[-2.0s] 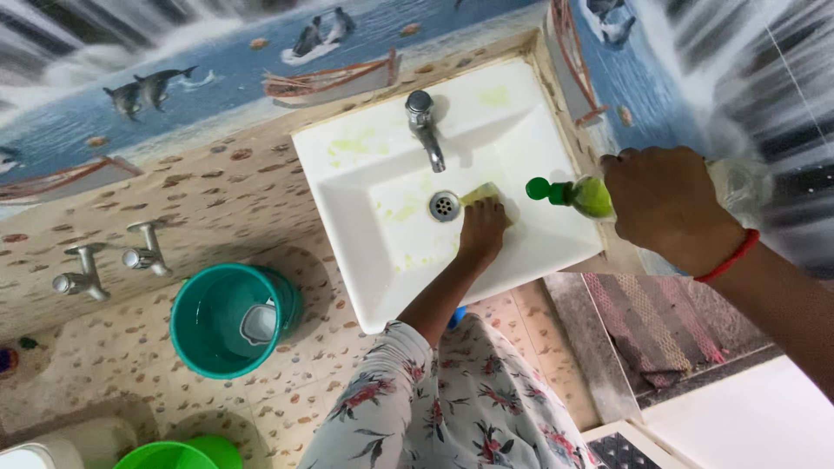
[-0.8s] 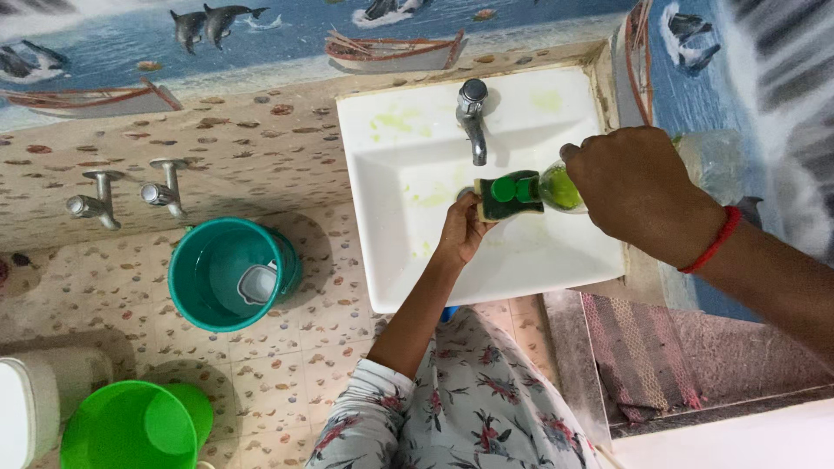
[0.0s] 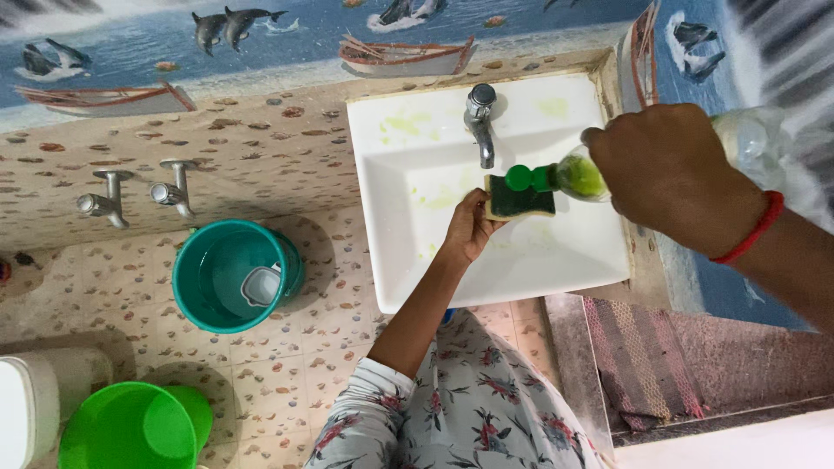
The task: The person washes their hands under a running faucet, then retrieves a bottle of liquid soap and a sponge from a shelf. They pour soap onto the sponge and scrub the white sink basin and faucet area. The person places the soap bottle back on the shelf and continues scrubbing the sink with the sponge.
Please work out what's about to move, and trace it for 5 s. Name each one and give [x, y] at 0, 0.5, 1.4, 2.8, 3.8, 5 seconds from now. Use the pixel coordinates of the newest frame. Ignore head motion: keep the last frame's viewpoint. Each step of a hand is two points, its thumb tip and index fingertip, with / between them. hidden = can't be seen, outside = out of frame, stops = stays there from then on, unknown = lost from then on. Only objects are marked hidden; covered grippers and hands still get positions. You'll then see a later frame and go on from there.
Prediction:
yellow and green sponge: [520, 199] [522, 196] [536, 181] [514, 188] [510, 182] [530, 237]
clear soap bottle with green cap: [658, 163] [686, 153] [652, 161] [577, 242] [594, 245] [616, 250]
left hand: [487, 194]/[491, 195] [489, 192]/[498, 193] [496, 182]/[510, 181] [483, 203]/[499, 198] [477, 199]/[493, 193] [532, 278]/[527, 217]
right hand: [630, 167]/[610, 150] [651, 164]/[624, 131] [631, 214]/[638, 120] [578, 225]/[658, 197] [663, 216]/[706, 199] [636, 222]/[665, 197]

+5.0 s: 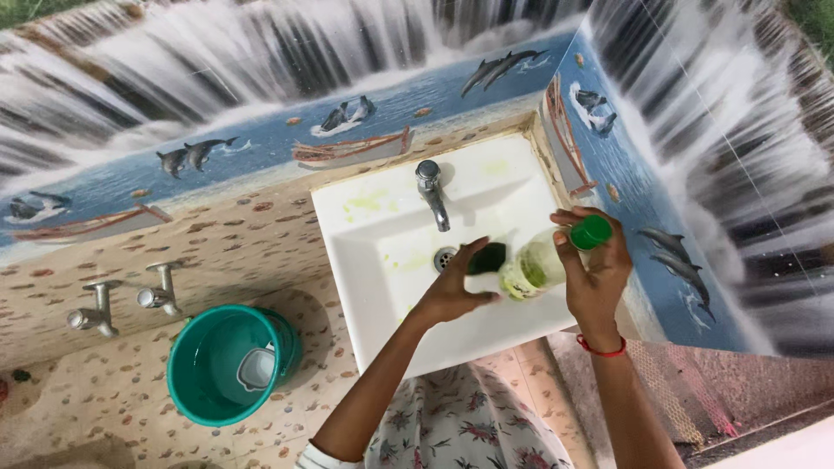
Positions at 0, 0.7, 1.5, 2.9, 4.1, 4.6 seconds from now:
clear soap bottle with green cap: [545, 262] [511, 253] hidden hidden hidden hidden
left hand: [494, 298]/[482, 241] [526, 296]/[504, 241] unknown
right hand: [557, 234]/[575, 209] [505, 243]/[563, 176] unknown

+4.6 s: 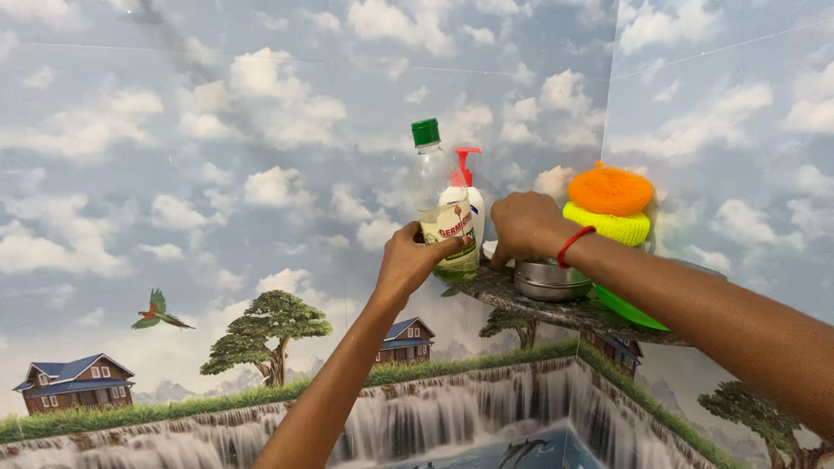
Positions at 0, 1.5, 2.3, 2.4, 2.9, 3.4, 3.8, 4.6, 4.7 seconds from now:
clear soap bottle with green cap: [444, 208] [466, 207] stops
green plastic soap box: [631, 310] [668, 294] [652, 288] [652, 285] [683, 249] [676, 241] [609, 237] [656, 241] [656, 241]
small white plastic lid: [491, 250] [512, 262] stops
left hand: [462, 244]/[439, 235] [478, 252]/[455, 239] stops
right hand: [501, 269]/[515, 241] [655, 326]/[676, 286] [636, 316]/[658, 270] [637, 306]/[660, 263] [663, 269]/[698, 229] [658, 255]/[694, 220] [599, 242]/[630, 213] [542, 266]/[551, 235] [537, 277]/[546, 244]

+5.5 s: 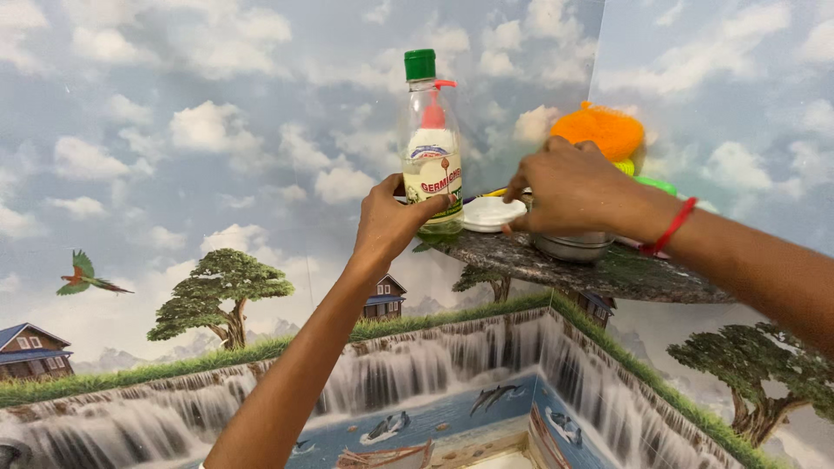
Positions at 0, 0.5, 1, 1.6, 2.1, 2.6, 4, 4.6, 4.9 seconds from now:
yellow and green sponge: hidden hidden hidden hidden outside outside [488, 460] [488, 452] [494, 414]
clear soap bottle with green cap: [431, 150] [424, 147] [461, 143] [445, 171] hidden hidden hidden hidden hidden
left hand: [448, 205]/[421, 188] [440, 199]/[415, 182] [477, 197]/[434, 175] [400, 343]/[381, 327] outside/[463, 453] outside [479, 467]/outside [481, 468]/outside [468, 447]/[468, 439]
right hand: [513, 236]/[515, 208] [500, 222]/[510, 205] [527, 208]/[533, 193] [498, 410]/[500, 394] outside outside/[488, 463] [502, 451]/[491, 450] outside/[487, 442] [494, 431]/[496, 409]

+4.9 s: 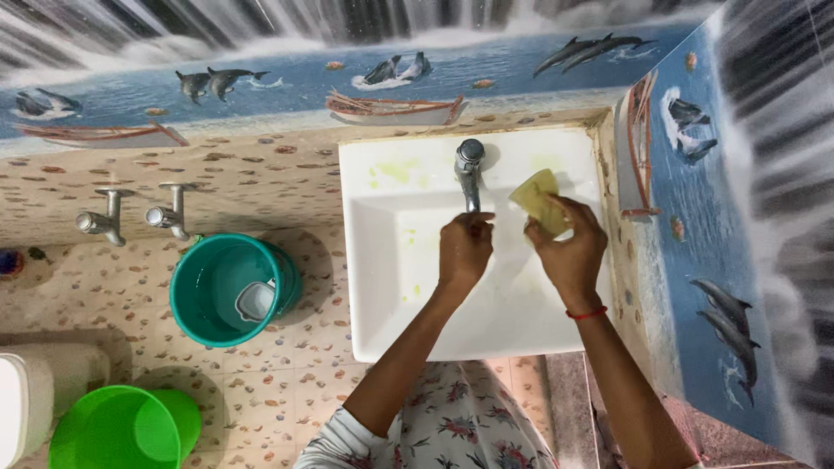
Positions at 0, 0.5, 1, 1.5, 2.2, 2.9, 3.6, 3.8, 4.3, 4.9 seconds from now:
yellow and green sponge: [541, 202] [531, 164] [576, 143] [511, 159] [542, 163] [540, 143] [595, 134] [550, 133] [523, 157] [525, 160]
left hand: [486, 227]/[491, 217] [478, 221]/[479, 207] [480, 214]/[480, 203] [482, 185]/[479, 183] [475, 162]/[475, 153] [484, 158]/[484, 146] [490, 156]/[485, 149] stops
right hand: [531, 221]/[547, 194] [557, 176]/[559, 156] [564, 163]/[554, 146] [542, 177]/[531, 162] [553, 178]/[542, 165] [545, 163]/[535, 153] [593, 153]/[592, 142] [550, 150]/[543, 144] [543, 167]/[542, 165] [524, 186]/[516, 176]

